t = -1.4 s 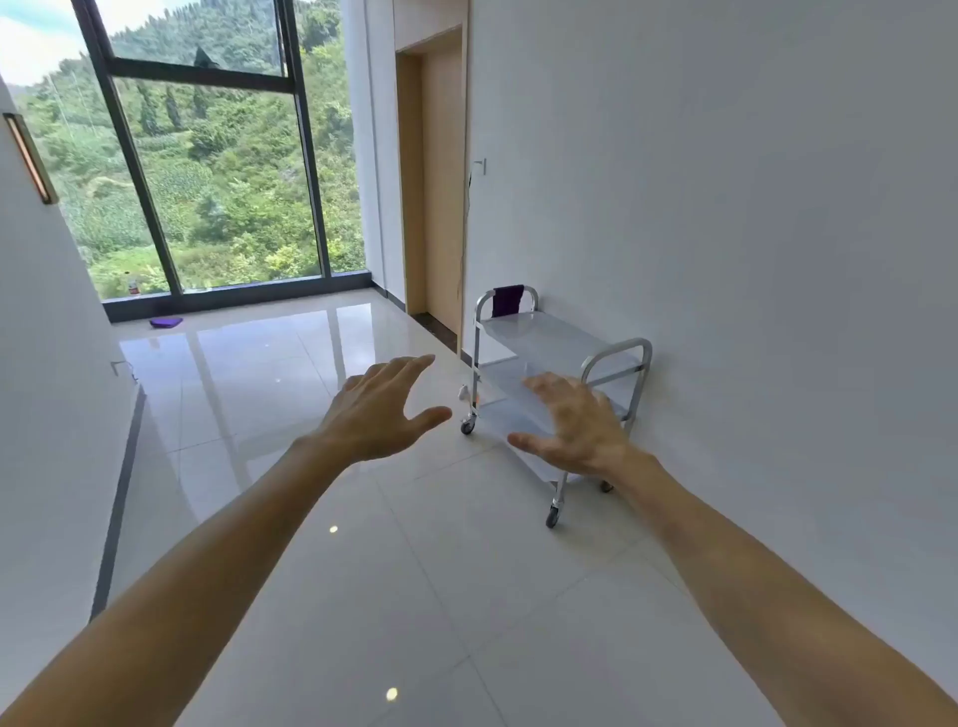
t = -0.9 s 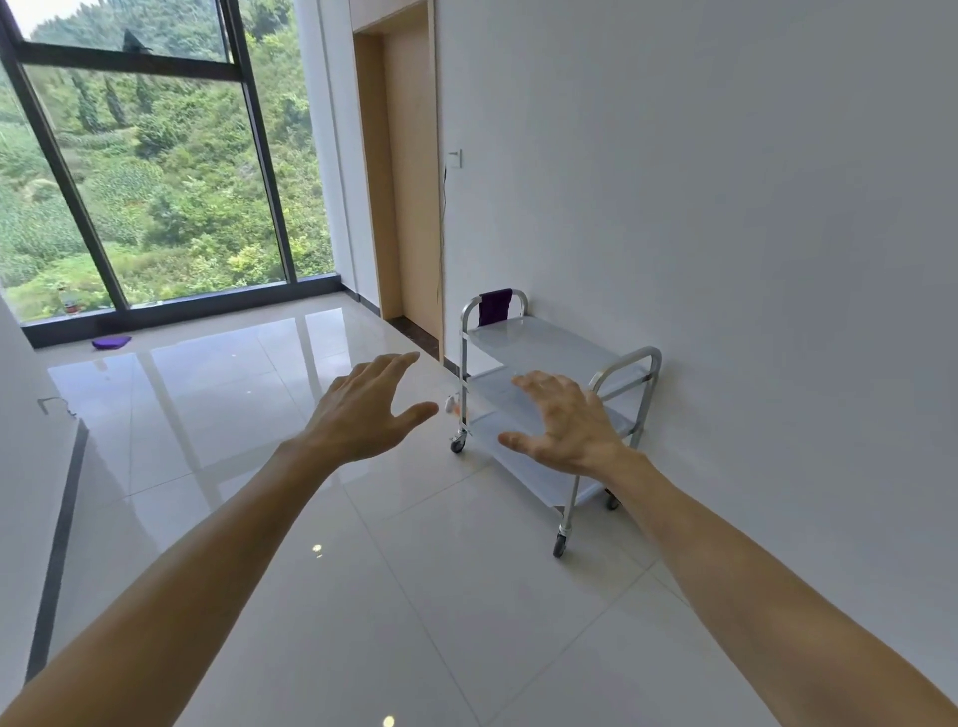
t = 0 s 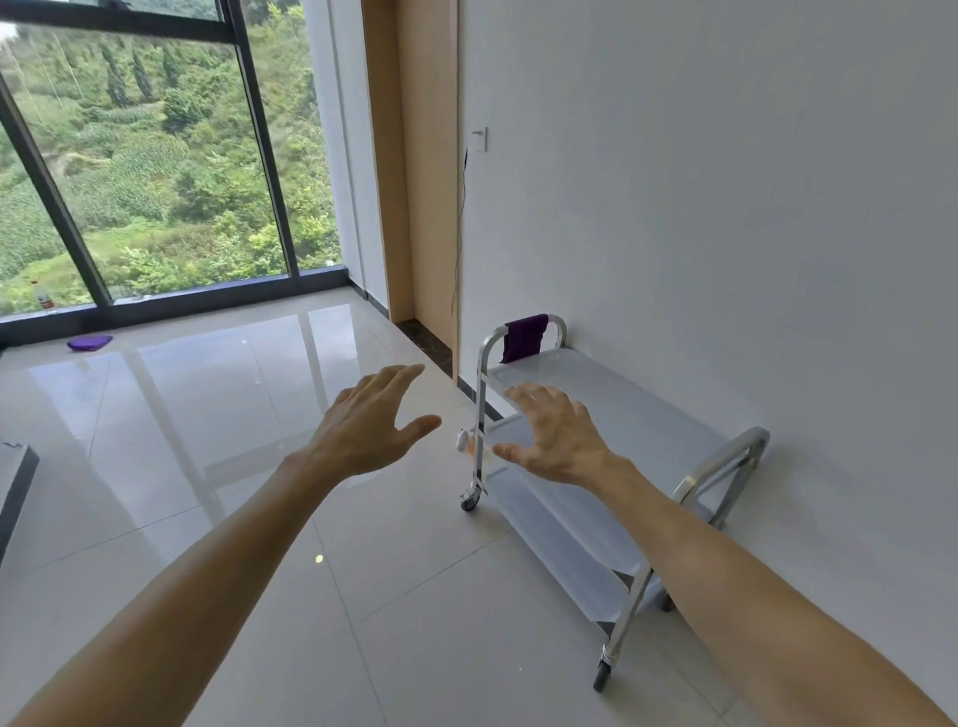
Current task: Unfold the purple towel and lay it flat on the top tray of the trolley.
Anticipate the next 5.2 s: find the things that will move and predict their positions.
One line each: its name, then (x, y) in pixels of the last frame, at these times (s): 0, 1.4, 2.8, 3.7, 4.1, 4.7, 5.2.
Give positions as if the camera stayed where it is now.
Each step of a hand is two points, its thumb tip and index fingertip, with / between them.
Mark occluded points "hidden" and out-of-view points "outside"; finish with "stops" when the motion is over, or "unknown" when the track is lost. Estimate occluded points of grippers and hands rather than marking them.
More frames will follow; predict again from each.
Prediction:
purple towel: (524, 337) (524, 337) (525, 332) (547, 301) (567, 325) (550, 375) (547, 374)
left hand: (440, 417)/(422, 360) (484, 292)/(481, 279) (511, 324)/(509, 323) (528, 278)/(533, 279) (553, 293)/(560, 298) (526, 357)/(529, 361) (538, 339)/(543, 345)
right hand: (495, 441)/(507, 385) (513, 299)/(524, 285) (546, 315)/(546, 319) (573, 293)/(570, 290) (594, 313)/(594, 312) (556, 382)/(554, 382) (579, 364)/(577, 366)

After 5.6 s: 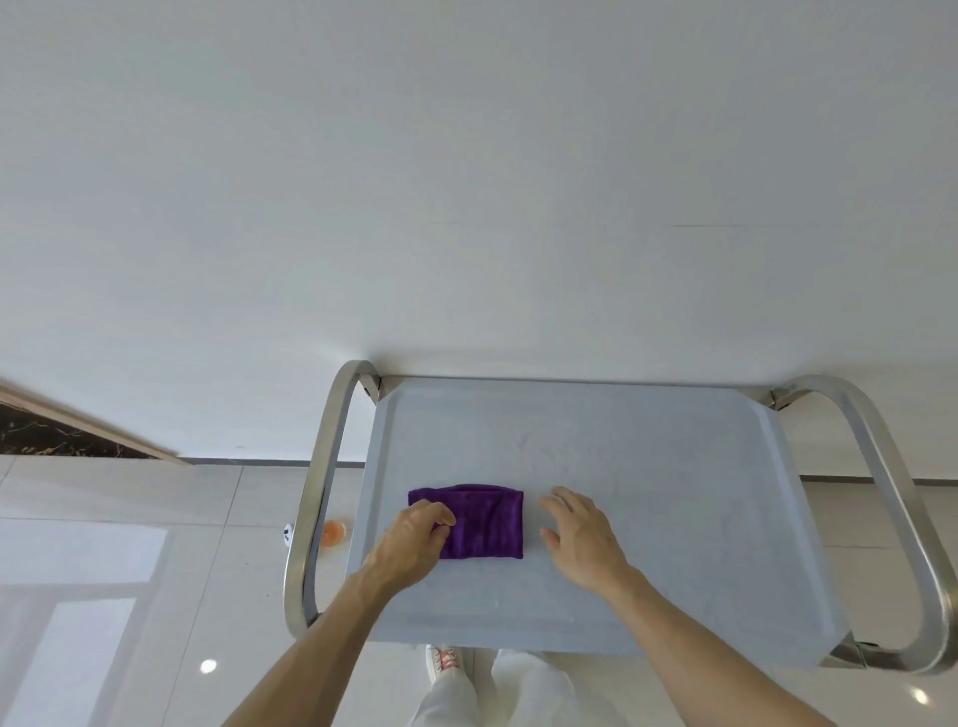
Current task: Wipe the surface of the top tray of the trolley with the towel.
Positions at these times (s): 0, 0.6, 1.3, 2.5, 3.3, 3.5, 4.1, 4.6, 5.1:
purple towel: (469, 520) (464, 523) (397, 577) (415, 535) (407, 450) (442, 407) (457, 415) (551, 432) (552, 433)
left hand: (440, 522)/(453, 519) (508, 523)/(497, 489) (441, 585)/(419, 542) (455, 550)/(444, 513) (445, 459)/(434, 428) (482, 407)/(464, 380) (497, 415)/(480, 386) (594, 446)/(582, 409) (493, 476)/(486, 445)

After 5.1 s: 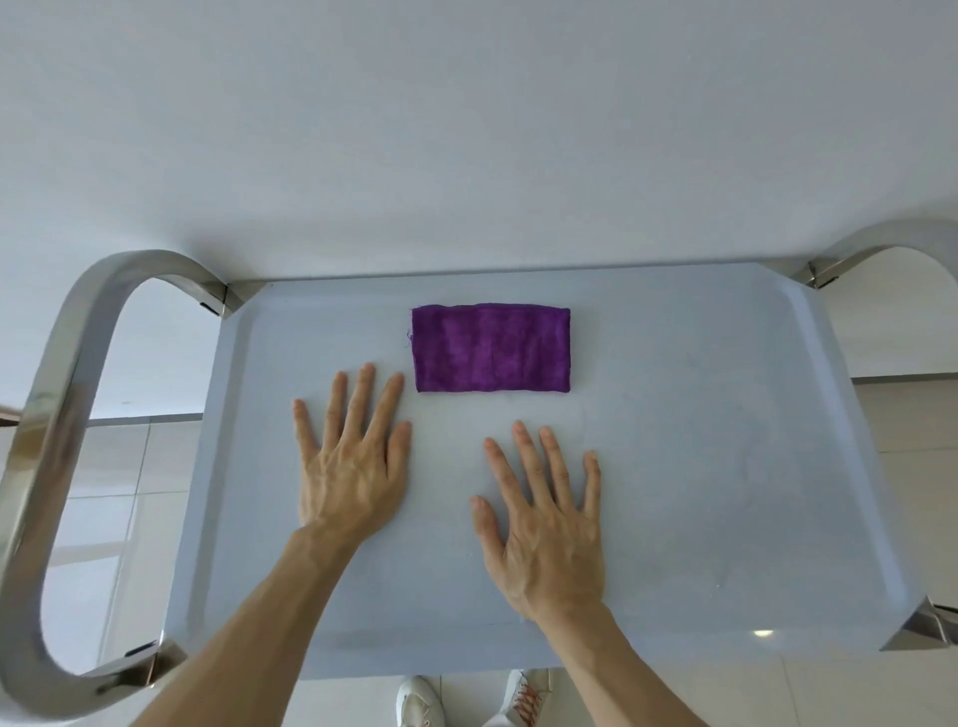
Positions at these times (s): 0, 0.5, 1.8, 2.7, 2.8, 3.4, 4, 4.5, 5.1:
purple towel: (491, 348) (489, 346) (600, 439) (578, 400) (529, 442) (598, 473) (704, 603) (740, 502) (794, 580)
left hand: (400, 421)/(391, 375) (397, 422)/(389, 375) (397, 423)/(388, 377) (397, 423)/(389, 376) (397, 424)/(388, 377) (396, 421)/(387, 377) (400, 425)/(396, 379) (572, 511)/(563, 457) (568, 511)/(562, 456)
right hand: (483, 498)/(499, 440) (452, 369)/(452, 334) (553, 466)/(547, 421) (514, 412)/(520, 374) (474, 467)/(473, 426) (522, 471)/(541, 453) (631, 619)/(645, 568) (675, 510)/(687, 462) (725, 595)/(729, 536)

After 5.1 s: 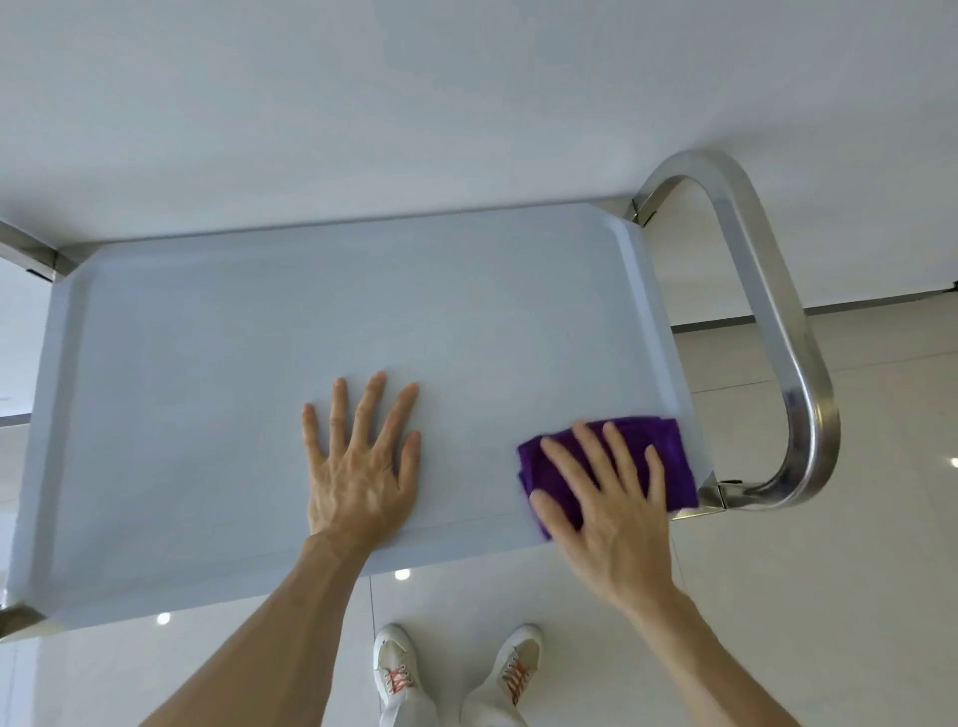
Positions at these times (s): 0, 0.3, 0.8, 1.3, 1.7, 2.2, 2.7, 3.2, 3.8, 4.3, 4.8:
purple towel: (608, 474) (528, 400) (532, 312) (547, 289) (445, 300) (590, 253) (548, 452) (659, 505) (600, 394) (555, 272) (604, 233)
left hand: (408, 436)/(404, 388) (409, 436)/(403, 389) (409, 436)/(403, 390) (409, 438)/(403, 391) (410, 436)/(402, 389) (410, 434)/(404, 387) (412, 437)/(404, 388) (472, 424)/(478, 380) (503, 410)/(496, 369) stops
right hand: (544, 490)/(554, 443) (467, 412)/(478, 374) (473, 321)/(483, 284) (494, 298)/(501, 263) (397, 326)/(390, 295) (542, 257)/(551, 226) (501, 476)/(498, 432) (614, 515)/(612, 466) (544, 419)/(544, 374) (499, 288)/(503, 251) (553, 244)/(560, 206)

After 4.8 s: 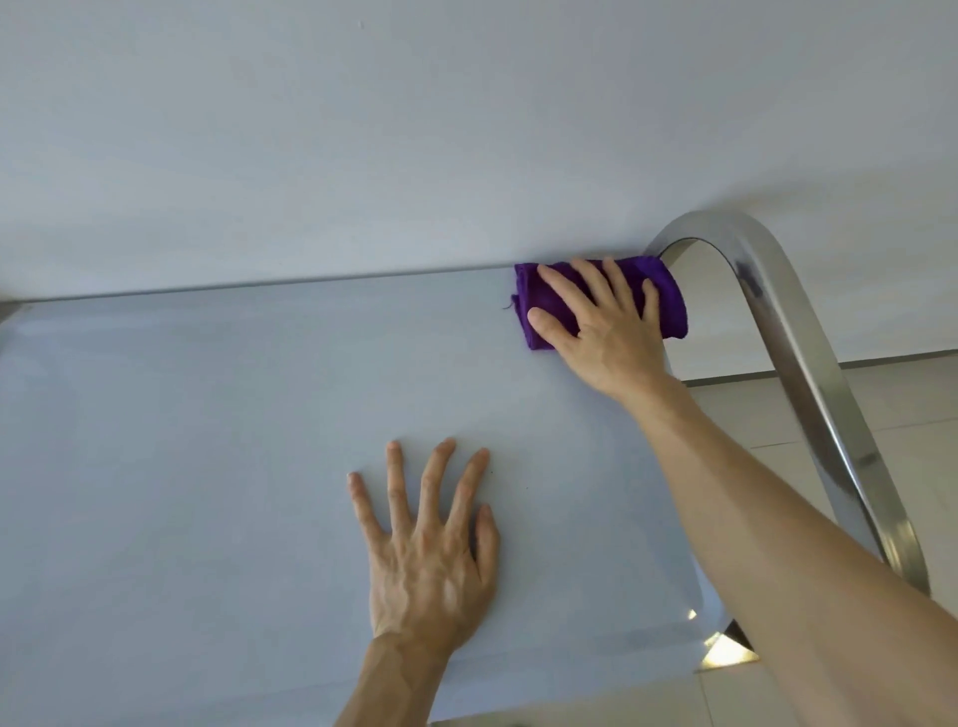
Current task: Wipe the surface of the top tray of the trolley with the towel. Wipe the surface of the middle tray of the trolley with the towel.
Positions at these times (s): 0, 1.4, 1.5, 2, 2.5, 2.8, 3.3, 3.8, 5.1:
purple towel: (599, 301) (728, 244) (701, 250) (724, 241) (856, 505) (881, 627) (816, 674) (768, 700) (644, 698)
left hand: (476, 514)/(472, 460) (575, 497)/(590, 400) (572, 497)/(589, 400) (578, 496)/(595, 398) (582, 502)/(593, 414) (652, 649)/(656, 584) (652, 724)/(629, 647) (624, 676)/(617, 644) (529, 665)/(561, 653)
right hand: (540, 313)/(549, 269) (709, 272)/(691, 242) (690, 237)/(664, 225) (708, 271)/(687, 241) (818, 532)/(823, 467) (821, 625)/(856, 583) (789, 664)/(805, 674) (755, 693)/(786, 706) (621, 689)/(634, 691)

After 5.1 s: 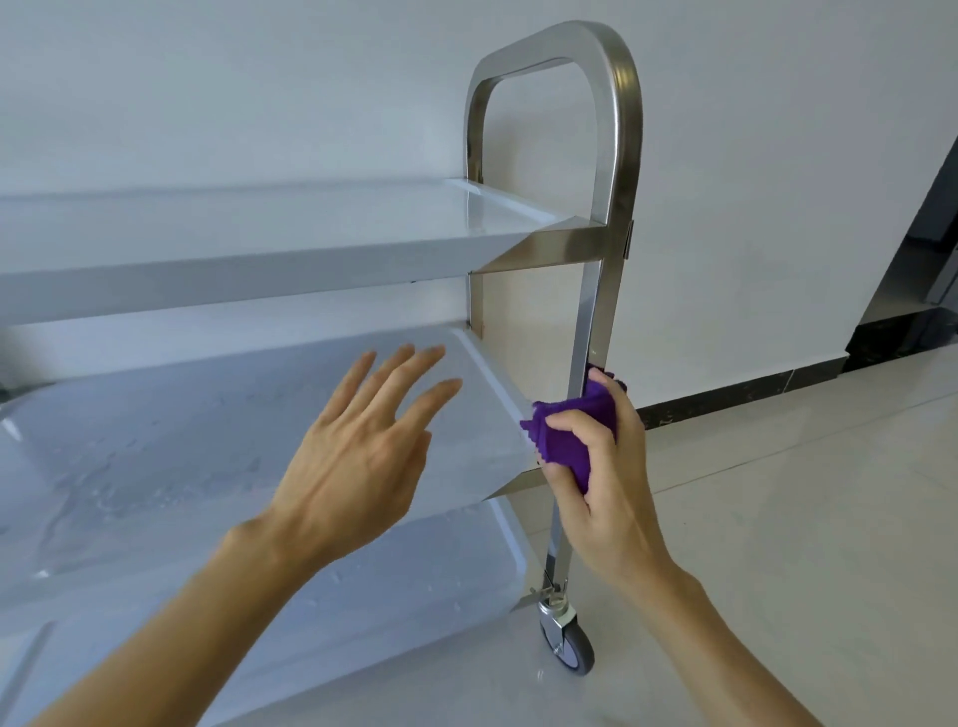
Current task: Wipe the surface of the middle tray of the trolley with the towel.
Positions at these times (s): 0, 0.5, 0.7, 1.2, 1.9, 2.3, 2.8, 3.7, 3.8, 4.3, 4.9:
purple towel: (575, 430) (514, 470) (476, 471) (519, 466) (469, 424) (375, 455) (453, 405) (350, 426) (399, 414) (365, 376) (485, 427)
left hand: (418, 433)/(446, 377) (328, 528)/(343, 475) (302, 550)/(330, 488) (300, 512)/(323, 479) (288, 465)/(290, 440) (263, 478)/(275, 450) (298, 495)/(311, 488) (290, 490)/(297, 457) (285, 493)/(295, 458) (284, 492)/(297, 469) (304, 487)/(306, 455)
right hand: (551, 449)/(553, 409) (478, 534)/(453, 447) (430, 526)/(421, 426) (486, 507)/(467, 451) (421, 411)/(456, 395) (338, 470)/(347, 424) (406, 403)/(431, 400) (338, 451)/(329, 412) (393, 429)/(381, 397) (351, 390)/(348, 363) (479, 443)/(459, 404)

